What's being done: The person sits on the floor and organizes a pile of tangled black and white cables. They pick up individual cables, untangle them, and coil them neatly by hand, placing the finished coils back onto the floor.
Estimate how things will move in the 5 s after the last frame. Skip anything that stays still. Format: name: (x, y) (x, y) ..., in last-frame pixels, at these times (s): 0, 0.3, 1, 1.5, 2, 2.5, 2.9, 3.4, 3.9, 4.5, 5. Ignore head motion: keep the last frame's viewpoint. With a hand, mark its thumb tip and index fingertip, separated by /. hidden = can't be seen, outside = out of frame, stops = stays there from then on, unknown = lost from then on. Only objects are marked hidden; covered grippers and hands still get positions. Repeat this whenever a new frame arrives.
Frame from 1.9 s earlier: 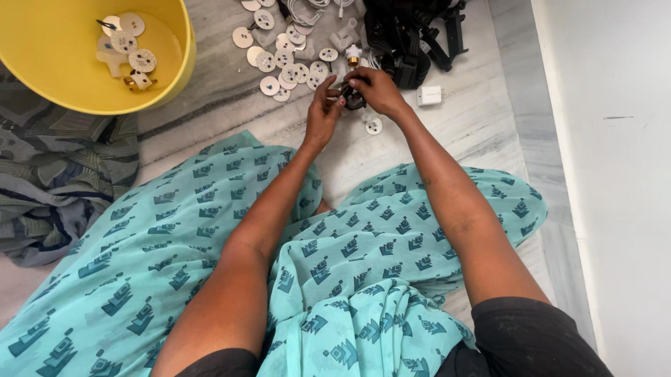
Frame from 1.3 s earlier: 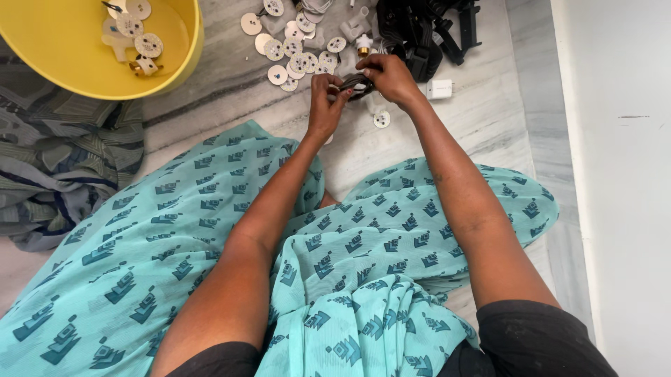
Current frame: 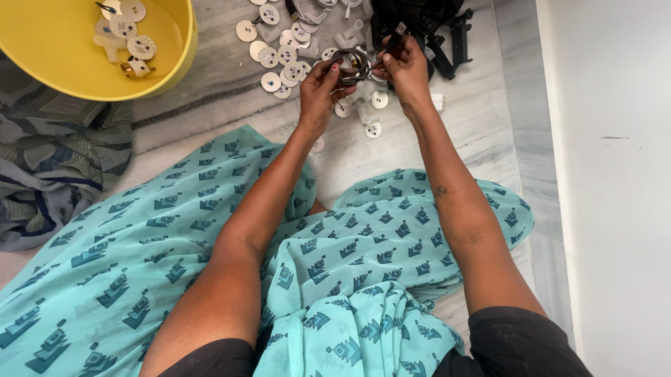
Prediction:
dark grey USB cable: (352, 67) (351, 68) (365, 61) (364, 62) (368, 73) (370, 78) (368, 71) (370, 76) (377, 64) (376, 69) (382, 62)
left hand: (334, 66)/(342, 61) (333, 59)/(340, 64) (357, 54)/(357, 53) (352, 48)/(354, 36) (361, 54)/(367, 53) (378, 61)/(356, 55) (364, 48)/(353, 59) (372, 57)/(365, 62) (335, 22)/(344, 28) (356, 36)/(354, 44) (376, 55)/(380, 41)
right hand: (386, 54)/(386, 41) (379, 56)/(380, 42) (388, 41)/(395, 34) (395, 39)/(397, 34) (383, 51)/(382, 51) (376, 55)/(372, 53) (374, 55)/(376, 46) (385, 56)/(380, 62) (399, 43)/(391, 50) (378, 47)/(383, 52) (395, 36)/(390, 41)

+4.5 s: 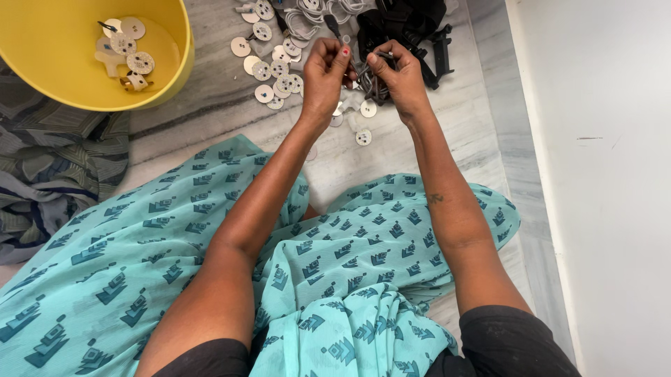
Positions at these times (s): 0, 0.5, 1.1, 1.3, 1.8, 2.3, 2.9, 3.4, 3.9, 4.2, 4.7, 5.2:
dark grey USB cable: (368, 78) (373, 71) (361, 84) (367, 86) (368, 84) (366, 78) (374, 63) (373, 80) (384, 69) (385, 67) (374, 70) (380, 74)
left hand: (347, 47)/(346, 55) (367, 65)/(371, 51) (358, 61)/(348, 57) (365, 62)/(355, 63) (358, 81)/(357, 73) (349, 73)/(358, 62) (363, 65)/(364, 51) (366, 69)/(360, 70) (372, 60)/(370, 53) (379, 69)/(362, 37) (369, 61)/(370, 44) (374, 66)/(379, 56)
right hand: (369, 57)/(373, 62) (384, 46)/(380, 51) (370, 71)/(364, 59) (375, 64)/(370, 54) (375, 60)/(374, 55) (371, 65)/(369, 54) (385, 55)/(385, 53) (372, 62)/(376, 60) (382, 62)/(380, 49) (391, 56)/(391, 49) (381, 69)/(379, 54) (390, 52)/(395, 43)

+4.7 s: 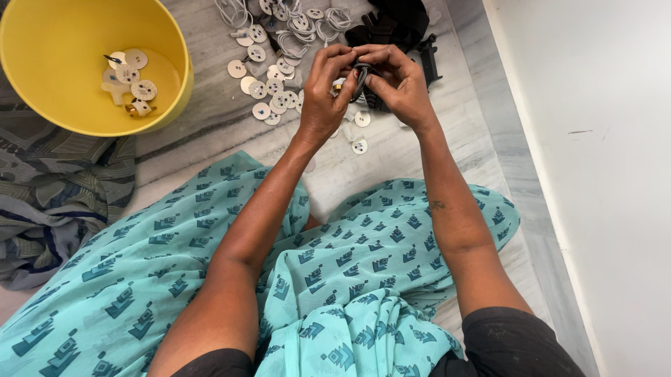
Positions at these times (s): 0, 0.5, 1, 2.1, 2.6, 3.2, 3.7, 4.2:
dark grey USB cable: (361, 80) (367, 84) (360, 83) (366, 88) (385, 93) (375, 79) (377, 93) (364, 66)
left hand: (356, 72)/(355, 56) (361, 76)/(364, 67) (354, 69)/(357, 60) (298, 36)/(312, 42) (349, 59)/(354, 70) (380, 81)/(372, 68) (363, 69)/(365, 76) (340, 53)/(346, 59)
right hand: (368, 79)/(365, 65) (375, 62)/(379, 53) (368, 56)/(371, 60) (377, 68)/(370, 72) (373, 60)/(367, 73) (394, 46)/(384, 52) (383, 54)/(366, 56) (395, 49)/(377, 63)

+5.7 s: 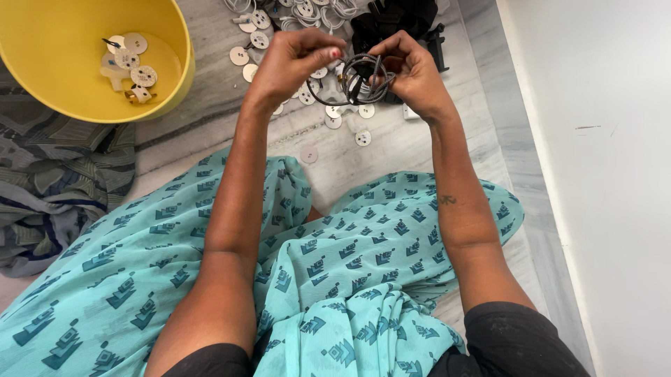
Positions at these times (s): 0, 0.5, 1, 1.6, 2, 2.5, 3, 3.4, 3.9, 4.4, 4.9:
dark grey USB cable: (364, 79) (379, 72) (386, 35) (382, 44) (367, 49) (370, 75) (378, 56) (358, 53) (366, 65) (364, 62) (378, 61)
left hand: (336, 53)/(341, 45) (297, 32)/(304, 38) (246, 0)/(248, 7) (291, 12)/(290, 7) (326, 28)/(322, 17) (374, 70)/(357, 58) (366, 67)/(371, 51) (338, 33)/(348, 21) (366, 55)/(369, 36) (358, 51)/(347, 51) (358, 66)/(350, 53)
right hand: (370, 80)/(377, 57) (384, 56)/(399, 49) (386, 50)/(384, 50) (386, 64)/(390, 39) (364, 76)/(369, 36) (387, 45)/(382, 49) (393, 48)/(388, 27) (389, 47)/(384, 45) (374, 61)/(371, 56) (368, 46)/(368, 43) (399, 30)/(395, 39)

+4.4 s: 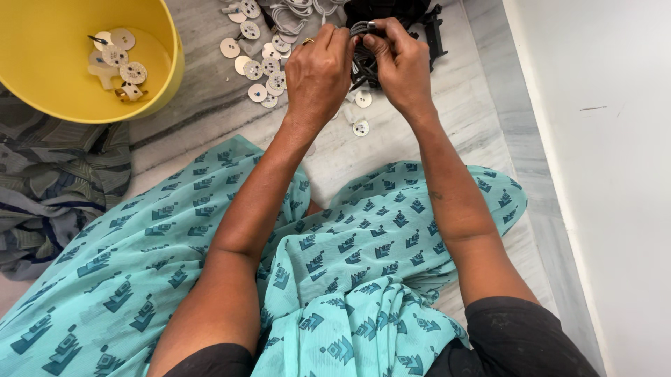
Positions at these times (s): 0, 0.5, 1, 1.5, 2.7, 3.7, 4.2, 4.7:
dark grey USB cable: (363, 50) (377, 48) (395, 80) (417, 71) (406, 42) (394, 56) (404, 44) (402, 48)
left hand: (355, 39)/(344, 40) (356, 55)/(348, 41) (384, 69)/(388, 67) (388, 57)/(389, 46) (428, 108)/(425, 94) (467, 260)/(483, 247) (378, 56)/(378, 44) (383, 38)/(384, 33)
right hand: (366, 33)/(366, 30) (399, 15)/(394, 25) (407, 52)/(409, 62) (450, 55)/(441, 64) (428, 33)/(414, 37) (420, 39)/(412, 47) (425, 34)/(411, 41) (424, 60)/(419, 48)

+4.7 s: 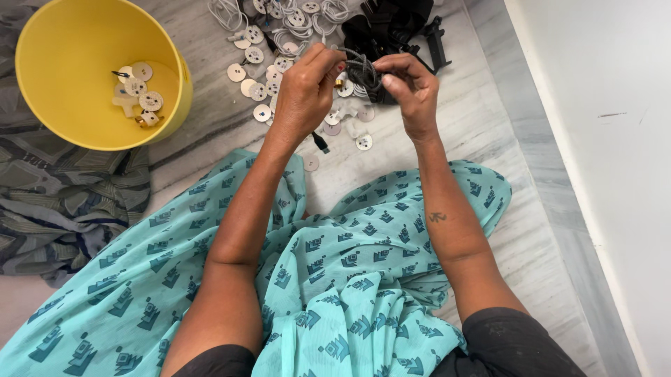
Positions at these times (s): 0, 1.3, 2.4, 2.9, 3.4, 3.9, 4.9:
dark grey USB cable: (362, 71) (373, 93) (370, 92) (372, 102) (369, 97) (348, 95) (370, 75)
left hand: (340, 65)/(340, 60) (363, 90)/(355, 84) (355, 86)/(355, 84) (364, 96)/(362, 94) (365, 113)/(369, 86) (336, 83)/(337, 76) (356, 83)/(349, 65)
right hand: (387, 80)/(381, 69) (377, 66)/(383, 54) (391, 67)/(410, 34) (403, 54)/(413, 62) (396, 56)/(406, 47) (406, 57)/(407, 63) (393, 69)/(380, 67)

